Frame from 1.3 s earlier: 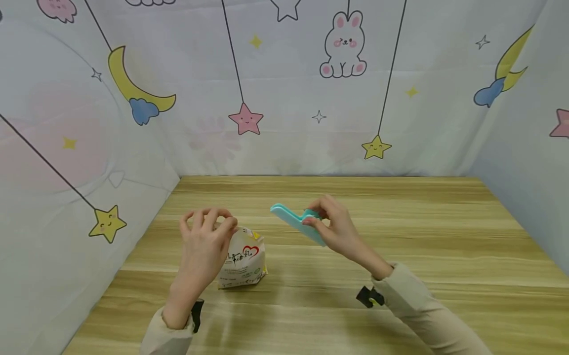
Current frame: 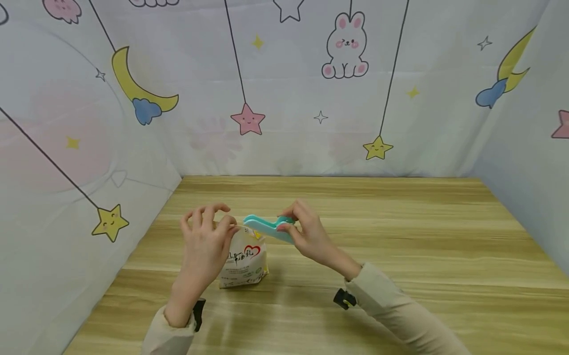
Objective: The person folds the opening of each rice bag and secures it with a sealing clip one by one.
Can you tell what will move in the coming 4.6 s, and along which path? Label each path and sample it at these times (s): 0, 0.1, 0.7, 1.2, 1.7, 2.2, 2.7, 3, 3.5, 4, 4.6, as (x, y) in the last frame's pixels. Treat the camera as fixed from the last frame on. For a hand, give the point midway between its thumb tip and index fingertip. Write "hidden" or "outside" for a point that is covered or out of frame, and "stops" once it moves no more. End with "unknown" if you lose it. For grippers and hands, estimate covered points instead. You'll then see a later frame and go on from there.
turquoise sealing clip: (269, 229) (267, 229) (260, 228) (257, 229) (253, 228) (249, 228) (246, 226) (244, 225) stops
left hand: (234, 227) (234, 227) (233, 227) (232, 228) (233, 223) (232, 219) (229, 213) (227, 212) (224, 211) stops
right hand: (274, 224) (272, 224) (265, 223) (262, 224) (259, 223) (254, 222) (251, 219) (249, 218) stops

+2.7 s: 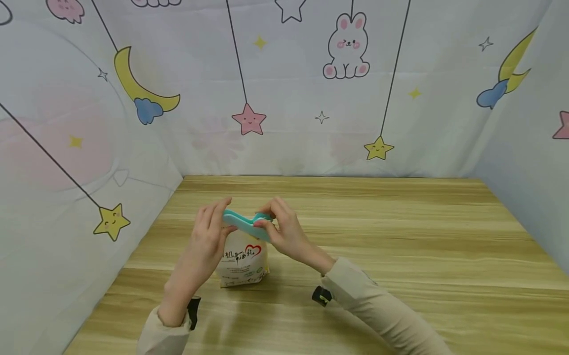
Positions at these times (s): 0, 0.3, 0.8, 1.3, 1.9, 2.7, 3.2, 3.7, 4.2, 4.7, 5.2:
right hand: (252, 218) (250, 218) (249, 217) (248, 217) (248, 215) (248, 218) (254, 225) (257, 233) stops

